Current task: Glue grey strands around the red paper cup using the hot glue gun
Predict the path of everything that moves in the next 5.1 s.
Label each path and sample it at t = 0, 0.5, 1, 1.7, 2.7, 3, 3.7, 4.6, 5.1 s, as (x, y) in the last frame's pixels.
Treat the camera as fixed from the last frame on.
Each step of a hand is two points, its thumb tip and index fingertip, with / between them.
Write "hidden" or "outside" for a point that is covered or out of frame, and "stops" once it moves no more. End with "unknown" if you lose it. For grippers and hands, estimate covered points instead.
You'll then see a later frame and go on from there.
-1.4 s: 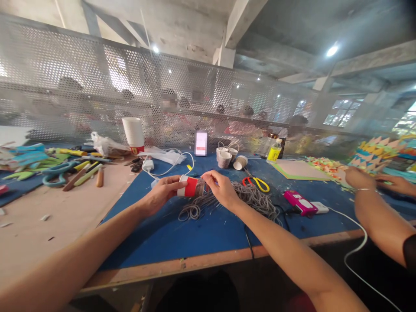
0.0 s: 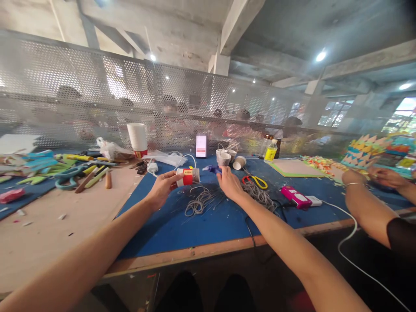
blue hot glue gun: (214, 170) (219, 160) (212, 169) (207, 176) stops
right hand: (218, 174)/(219, 167) (217, 166)/(216, 168) (209, 175)/(212, 179) (203, 182)/(207, 178) (203, 183)/(210, 180) stops

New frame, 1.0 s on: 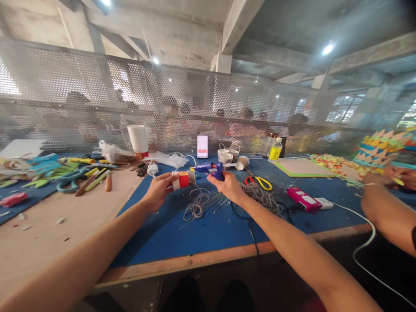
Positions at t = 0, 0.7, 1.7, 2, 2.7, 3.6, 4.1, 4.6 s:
blue hot glue gun: (212, 171) (207, 178) (207, 179) (207, 179) (207, 180) stops
right hand: (208, 177)/(212, 181) (203, 184)/(207, 180) (203, 185)/(211, 181) stops

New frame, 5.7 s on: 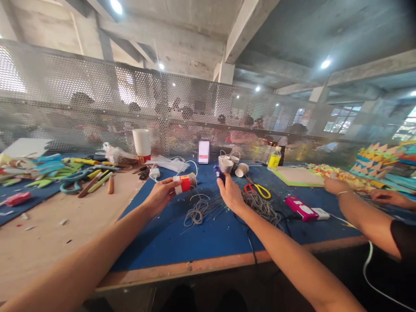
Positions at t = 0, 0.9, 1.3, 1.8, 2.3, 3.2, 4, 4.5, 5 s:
red and white paper cup: (185, 183) (189, 183) (189, 185) (194, 192) (194, 193) (195, 195) stops
left hand: (183, 182)/(183, 180) (187, 183)/(189, 180) (189, 184)/(191, 181) (195, 191)/(197, 187) (196, 193)/(198, 188) (197, 195)/(199, 189) stops
right hand: (219, 179)/(221, 174) (203, 188)/(202, 188) (200, 194)/(203, 193) (204, 188)/(205, 191) stops

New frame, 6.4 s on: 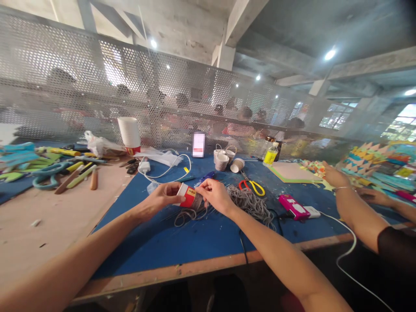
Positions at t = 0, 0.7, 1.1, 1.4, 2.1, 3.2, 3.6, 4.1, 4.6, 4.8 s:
red and white paper cup: (189, 197) (191, 198) (190, 193) (186, 189) (185, 188) (183, 186) (180, 184) (177, 182) stops
grey yarn strand: (187, 216) (187, 217) (190, 212) (188, 211) (188, 210) (187, 209) (186, 210) (186, 208) (189, 206) (189, 206)
left hand: (188, 199)/(192, 193) (189, 199)/(193, 193) (186, 193)/(190, 187) (183, 188)/(186, 183) (181, 185)/(185, 182) (179, 182)/(179, 185) (178, 181)/(180, 180) (176, 178)/(177, 177) stops
right hand: (196, 188)/(200, 191) (197, 186)/(202, 190) (205, 178)/(202, 185) (197, 188)/(199, 184) (196, 186)/(196, 182) (192, 195)/(192, 178) (192, 192)/(194, 177) (195, 189)/(192, 189) (212, 184)/(217, 182) (211, 185)/(214, 180)

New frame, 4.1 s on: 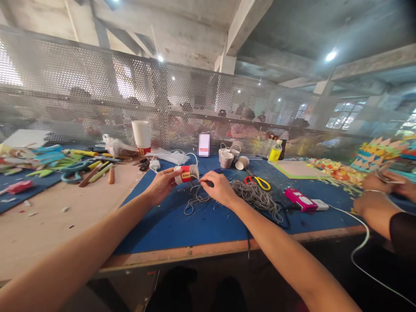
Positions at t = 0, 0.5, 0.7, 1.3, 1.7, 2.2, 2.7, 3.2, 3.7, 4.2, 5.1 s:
blue hot glue gun: (211, 183) (214, 175) (214, 175) (218, 161) (215, 163) (209, 169) (209, 169) (209, 169) (210, 169) (207, 171) (207, 173)
right hand: (202, 182)/(199, 182) (218, 179)/(222, 177) (217, 180)/(220, 176) (217, 164)/(218, 169) (211, 169)/(211, 172) (205, 175)/(207, 177) (205, 176)/(207, 177) (204, 176)/(207, 177) (205, 176)/(207, 176) (203, 178)/(207, 182) (202, 179)/(207, 180)

